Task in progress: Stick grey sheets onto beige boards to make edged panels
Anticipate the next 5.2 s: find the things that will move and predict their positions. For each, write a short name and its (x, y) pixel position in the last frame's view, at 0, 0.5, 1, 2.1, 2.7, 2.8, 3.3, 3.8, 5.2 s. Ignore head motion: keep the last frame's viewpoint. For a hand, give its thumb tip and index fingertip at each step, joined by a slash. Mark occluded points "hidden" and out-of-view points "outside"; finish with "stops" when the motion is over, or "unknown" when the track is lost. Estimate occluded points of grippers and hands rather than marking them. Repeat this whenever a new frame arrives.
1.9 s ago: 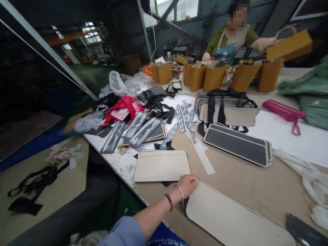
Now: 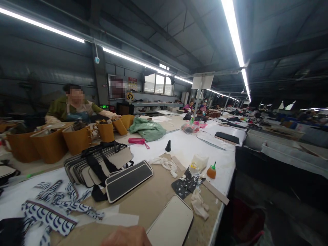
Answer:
dark grey sheet: hidden hidden (158, 244) (168, 226) (168, 227) (168, 227) (168, 230) (167, 229) (167, 226)

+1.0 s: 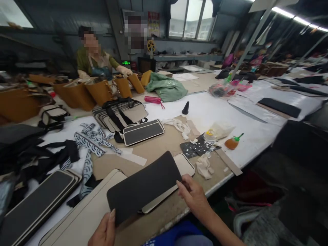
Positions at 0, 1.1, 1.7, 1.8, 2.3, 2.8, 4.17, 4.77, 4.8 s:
dark grey sheet: (145, 187) (165, 174) (165, 175) (165, 175) (164, 177) (165, 176) stops
left hand: (116, 214)/(120, 213) (143, 196)/(143, 208) (144, 196)/(143, 208) (144, 195)/(143, 208) (145, 196)/(143, 208) (144, 195)/(143, 207) (143, 194)/(140, 200) (140, 192)/(139, 192) (140, 192)/(138, 191)
right hand: (179, 182)/(181, 187) (188, 171)/(192, 175) (189, 170)/(193, 176) (189, 170)/(193, 175) stops

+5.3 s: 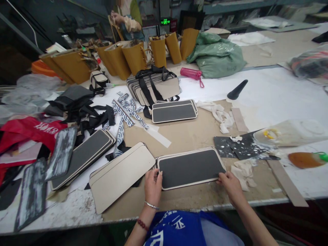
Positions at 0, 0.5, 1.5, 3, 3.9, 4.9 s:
beige board: (190, 169) (191, 169) (190, 172) (184, 172) (188, 172) (188, 167)
dark grey sheet: (190, 169) (190, 169) (188, 172) (182, 172) (186, 171) (189, 167)
left hand: (160, 172)/(159, 169) (161, 167)/(159, 159) (167, 169)/(166, 164) (158, 170)/(158, 165) (163, 167)/(162, 162) (163, 163)/(162, 164)
right hand: (219, 174)/(223, 179) (219, 173)/(222, 179) (220, 173)/(223, 179) (216, 162)/(215, 167) (221, 164)/(223, 172) (219, 163)/(221, 169)

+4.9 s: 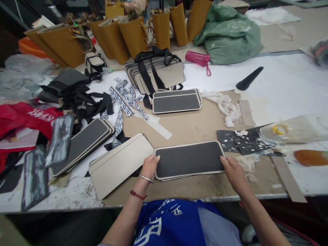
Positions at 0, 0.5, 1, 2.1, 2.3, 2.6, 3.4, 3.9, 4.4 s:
beige board: (123, 167) (123, 167) (123, 167) (123, 167) (123, 167) (123, 167) (123, 167) (121, 165) (114, 169)
left hand: (163, 156)/(162, 157) (162, 155)/(162, 156) (164, 156)/(163, 157) (181, 163)/(174, 149) (181, 164)/(174, 149) (181, 164)/(174, 149) (125, 174)/(116, 167) (93, 187)/(95, 182) (82, 184)/(85, 185)
right hand: (221, 158)/(222, 164) (221, 158)/(221, 163) (222, 156)/(224, 164) (197, 152)/(200, 140) (199, 151)/(203, 139) (208, 159)/(209, 147) (169, 152)/(169, 147) (147, 149)/(152, 147) (145, 149)/(149, 148)

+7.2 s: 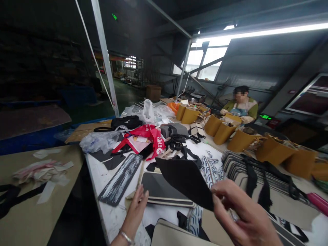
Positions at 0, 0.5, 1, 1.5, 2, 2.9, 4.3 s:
dark grey sheet: (186, 182) outside hidden outside outside outside outside
left hand: (148, 194)/(146, 188) outside outside outside outside outside outside

